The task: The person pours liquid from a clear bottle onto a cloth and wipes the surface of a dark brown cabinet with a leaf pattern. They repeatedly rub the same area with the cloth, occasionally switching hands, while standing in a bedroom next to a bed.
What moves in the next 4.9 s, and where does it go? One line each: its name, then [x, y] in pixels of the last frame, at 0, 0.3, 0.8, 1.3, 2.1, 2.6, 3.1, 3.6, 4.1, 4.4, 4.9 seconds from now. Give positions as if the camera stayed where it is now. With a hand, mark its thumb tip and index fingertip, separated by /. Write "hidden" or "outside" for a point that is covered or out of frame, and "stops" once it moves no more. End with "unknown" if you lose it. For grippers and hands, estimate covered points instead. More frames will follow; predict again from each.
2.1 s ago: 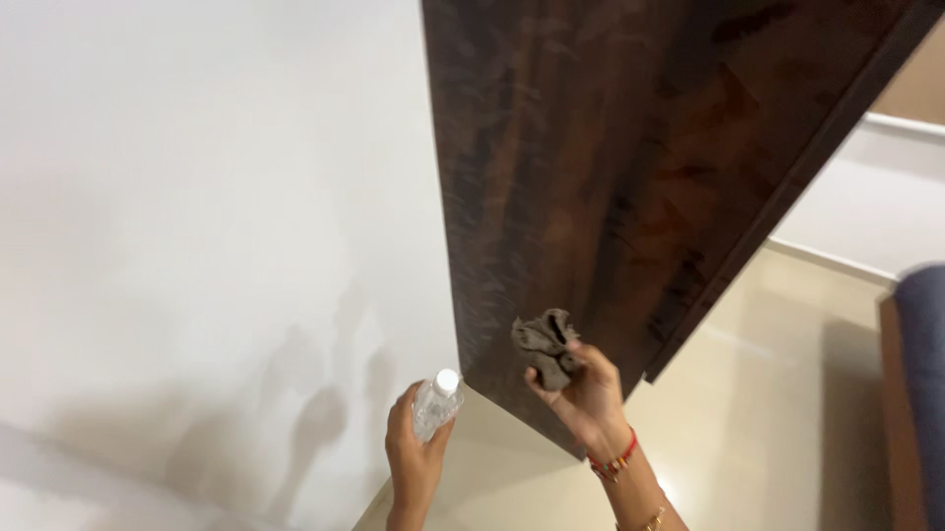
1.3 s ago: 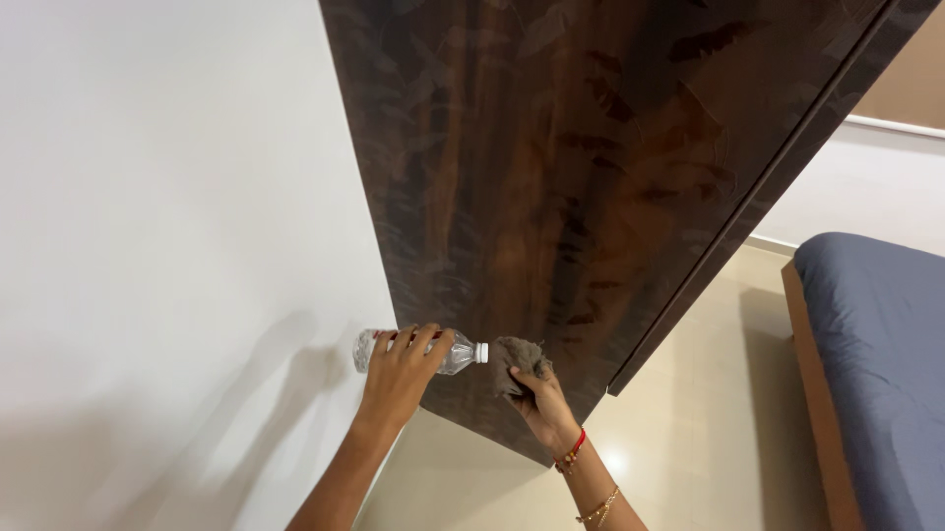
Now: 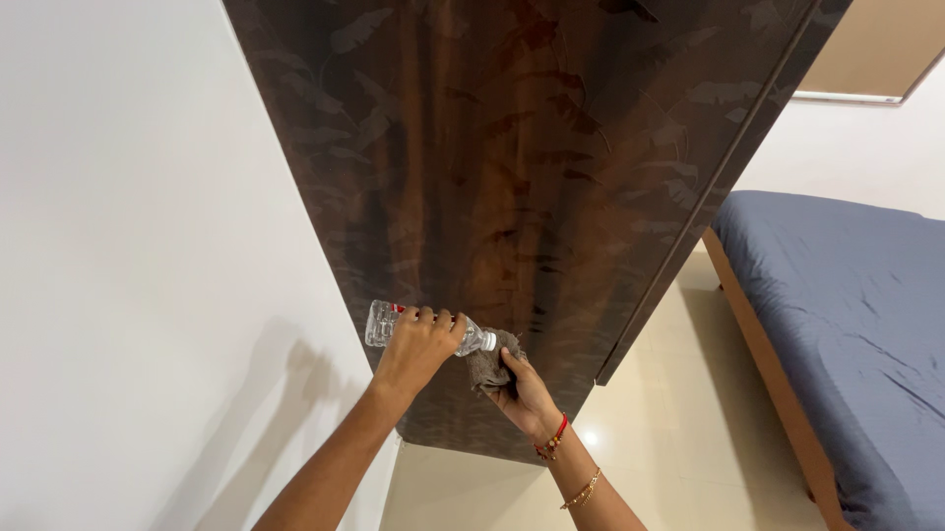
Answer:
clear plastic bottle with white cap: [427, 332] [414, 336] [411, 341] [383, 402] [362, 517] hidden hidden hidden hidden hidden hidden
grey-brown cleaning cloth: [496, 363] [495, 359] [489, 360] [459, 370] [390, 423] [401, 417] [519, 372] [638, 234] [602, 251] [658, 238] [596, 247]
left hand: [438, 332]/[452, 314] [424, 335]/[438, 315] [417, 334]/[431, 314] [398, 404]/[368, 379] [375, 513]/[342, 495] [372, 500]/[351, 482] [409, 440]/[400, 419] [495, 370]/[484, 354] [507, 321]/[497, 295] [504, 291]/[499, 258] [512, 285]/[502, 234]
right hand: [506, 348]/[494, 349] [506, 347]/[493, 348] [500, 347]/[486, 349] [472, 358]/[460, 358] [398, 401]/[384, 406] [404, 373]/[383, 381] [524, 365]/[524, 354] [619, 263]/[635, 236] [604, 274]/[597, 258] [638, 263]/[633, 241] [605, 263]/[601, 245]

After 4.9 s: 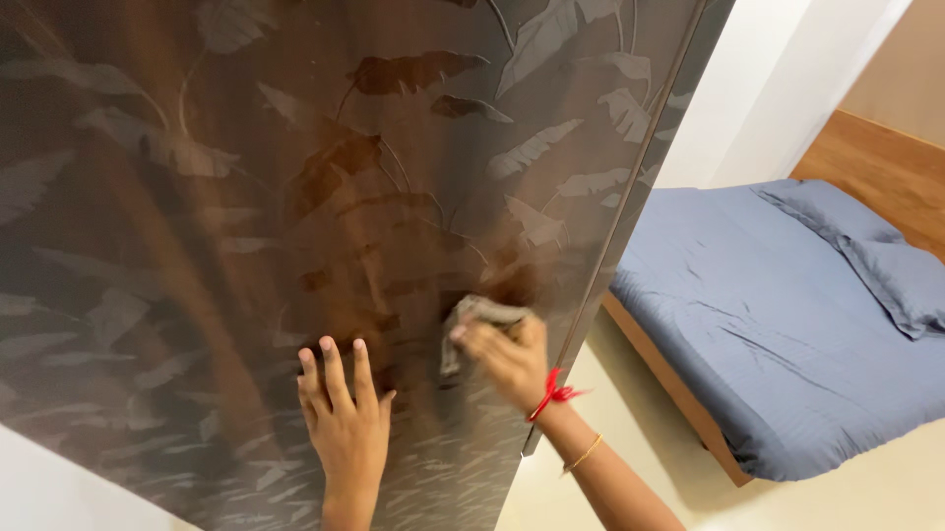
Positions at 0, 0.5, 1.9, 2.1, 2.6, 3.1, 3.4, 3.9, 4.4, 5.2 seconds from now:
grey-brown cleaning cloth: [478, 324] [513, 316] [579, 266] [446, 325] [453, 311] [457, 303] [435, 299] [408, 320] [450, 306] [538, 296]
left hand: [393, 389]/[360, 340] [387, 395]/[355, 340] [391, 389]/[368, 339] [385, 391]/[363, 340] [360, 391]/[315, 341] [345, 392]/[289, 340] [344, 391]/[286, 340] [342, 393]/[285, 340] [342, 392]/[283, 340] [339, 395]/[278, 345]
right hand: [494, 338]/[483, 322] [527, 327]/[509, 309] [543, 296]/[542, 268] [452, 345]/[437, 327] [467, 326]/[448, 306] [473, 314]/[451, 300] [447, 323]/[422, 306] [428, 338]/[407, 323] [469, 318]/[451, 308] [547, 316]/[522, 299]

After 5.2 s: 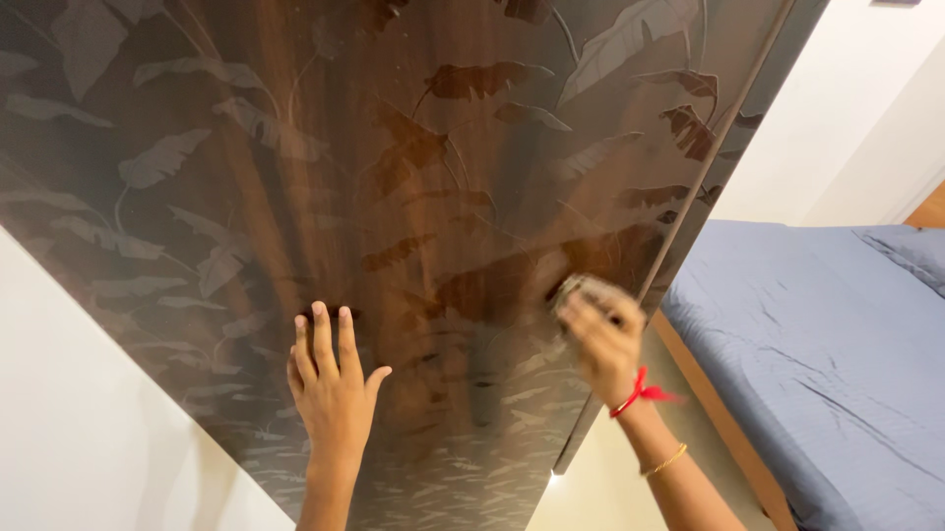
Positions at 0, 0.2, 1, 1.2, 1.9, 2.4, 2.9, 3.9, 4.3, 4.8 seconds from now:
grey-brown cleaning cloth: [588, 299] [629, 268] [422, 319] [427, 315] [422, 326] [418, 310] [300, 295] [441, 280] [475, 273] [465, 271]
left hand: [388, 366]/[344, 310] [387, 368]/[343, 311] [427, 392]/[400, 353] [455, 371]/[436, 326] [472, 347]/[438, 313] [480, 341]/[442, 299] [371, 323]/[334, 291] [468, 304]/[462, 274] [489, 297]/[493, 269] [483, 295]/[491, 270]
right hand: [595, 322]/[572, 300] [615, 298]/[601, 275] [431, 365]/[404, 332] [468, 364]/[449, 340] [511, 403]/[532, 347] [516, 404]/[524, 355] [520, 400]/[528, 358] [527, 401]/[527, 362] [535, 403]/[533, 368] [617, 355]/[629, 327]

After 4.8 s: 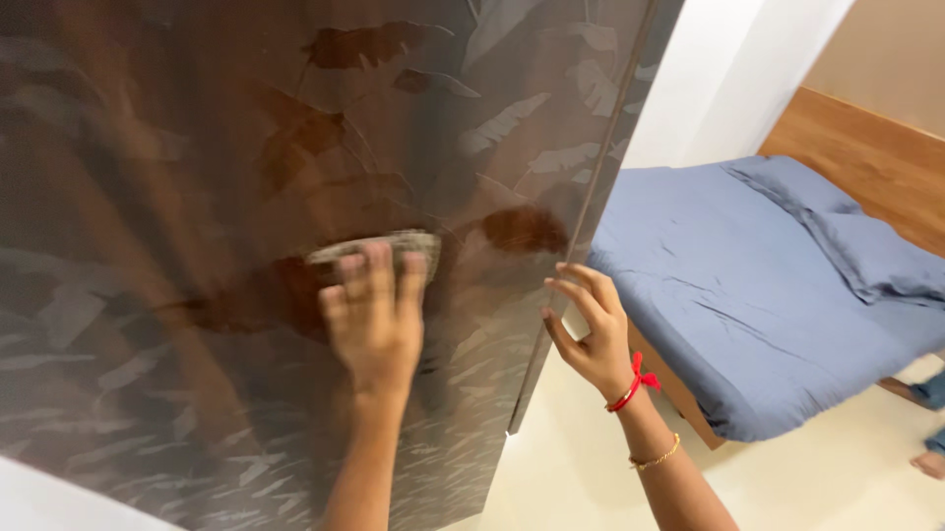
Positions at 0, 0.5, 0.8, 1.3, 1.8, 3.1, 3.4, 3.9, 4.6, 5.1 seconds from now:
grey-brown cleaning cloth: [381, 257] [355, 258] [459, 244] [403, 229] [104, 329] [62, 419] outside outside [124, 376] [135, 374]
left hand: [406, 278]/[408, 251] [404, 273]/[399, 245] [451, 276]/[473, 243] [427, 259]/[443, 224] [189, 322]/[137, 299] [102, 403]/[60, 391] outside [52, 400]/outside [189, 367]/[149, 350] [207, 371]/[163, 355]
right hand: [547, 310]/[553, 282] [542, 295]/[593, 231] [534, 284]/[585, 227] [515, 286]/[577, 226] [521, 284]/[579, 226] [434, 386]/[433, 331] [436, 387]/[435, 335] [434, 391]/[430, 340] [426, 392]/[422, 345] [545, 330]/[576, 293]

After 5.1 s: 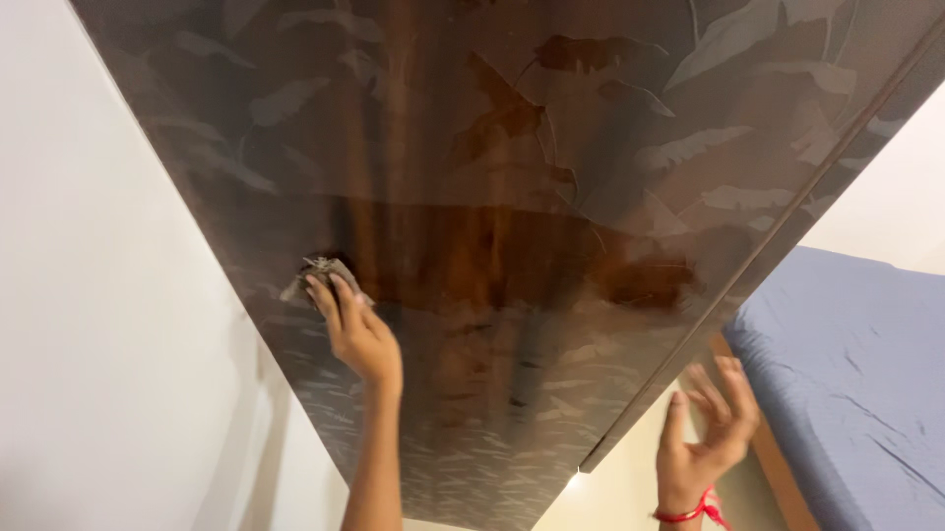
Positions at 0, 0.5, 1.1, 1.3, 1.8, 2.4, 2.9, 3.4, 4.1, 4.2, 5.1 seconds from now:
grey-brown cleaning cloth: [323, 280] [395, 295] [409, 298] [491, 304] [399, 295] [307, 308] [259, 301] [497, 345] [523, 404] [526, 403] [590, 346]
left hand: [366, 300]/[345, 274] [437, 307]/[426, 288] [447, 315]/[430, 291] [518, 324]/[516, 301] [434, 313]/[422, 289] [348, 321]/[331, 302] [293, 315]/[275, 296] [499, 366]/[499, 351] [509, 412]/[497, 395] [511, 414]/[497, 396] [493, 379]/[482, 327]
right hand: [668, 392]/[719, 368] [604, 413]/[621, 361] [602, 419]/[618, 361] [590, 414]/[614, 362] [564, 405]/[607, 355] [552, 390]/[607, 353] [550, 390]/[610, 348] [572, 391]/[608, 360] [538, 408]/[541, 403] [539, 410]/[544, 405] [586, 357]/[592, 345]

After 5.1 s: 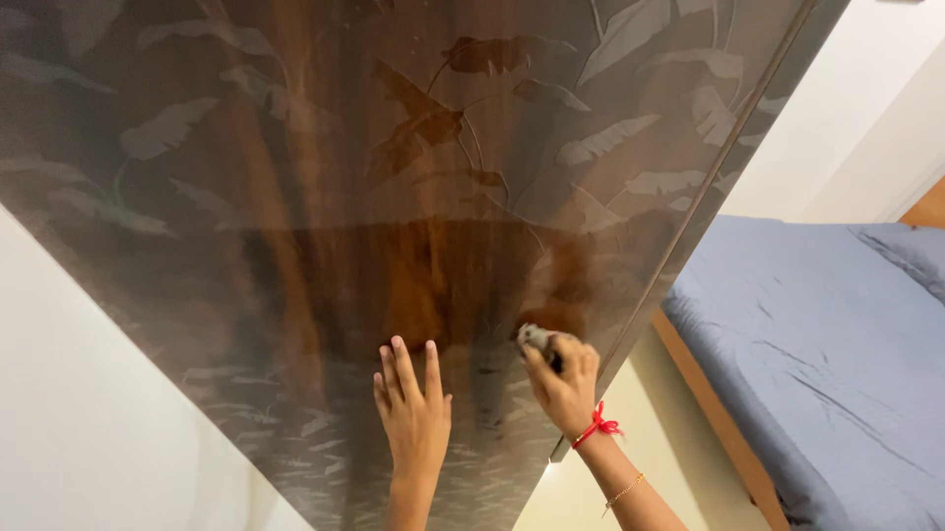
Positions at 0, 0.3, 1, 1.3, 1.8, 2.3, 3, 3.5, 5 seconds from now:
grey-brown cleaning cloth: [539, 342] [600, 306] [572, 309] [517, 342] [579, 313] [634, 289] [579, 280] [569, 257] [447, 268]
left hand: [448, 394]/[429, 343] [441, 393]/[431, 346] [438, 391]/[431, 348] [434, 393]/[431, 348] [454, 387]/[443, 348] [446, 384]/[449, 349] [460, 388]/[453, 349] [459, 388]/[452, 351] [348, 276]/[299, 223]
right hand: [536, 354]/[540, 341] [573, 330]/[578, 321] [557, 324]/[564, 322] [528, 352]/[534, 342] [579, 327]/[579, 324] [634, 306]/[631, 292] [596, 290]/[596, 278] [597, 273]/[584, 249] [490, 291]/[459, 258]

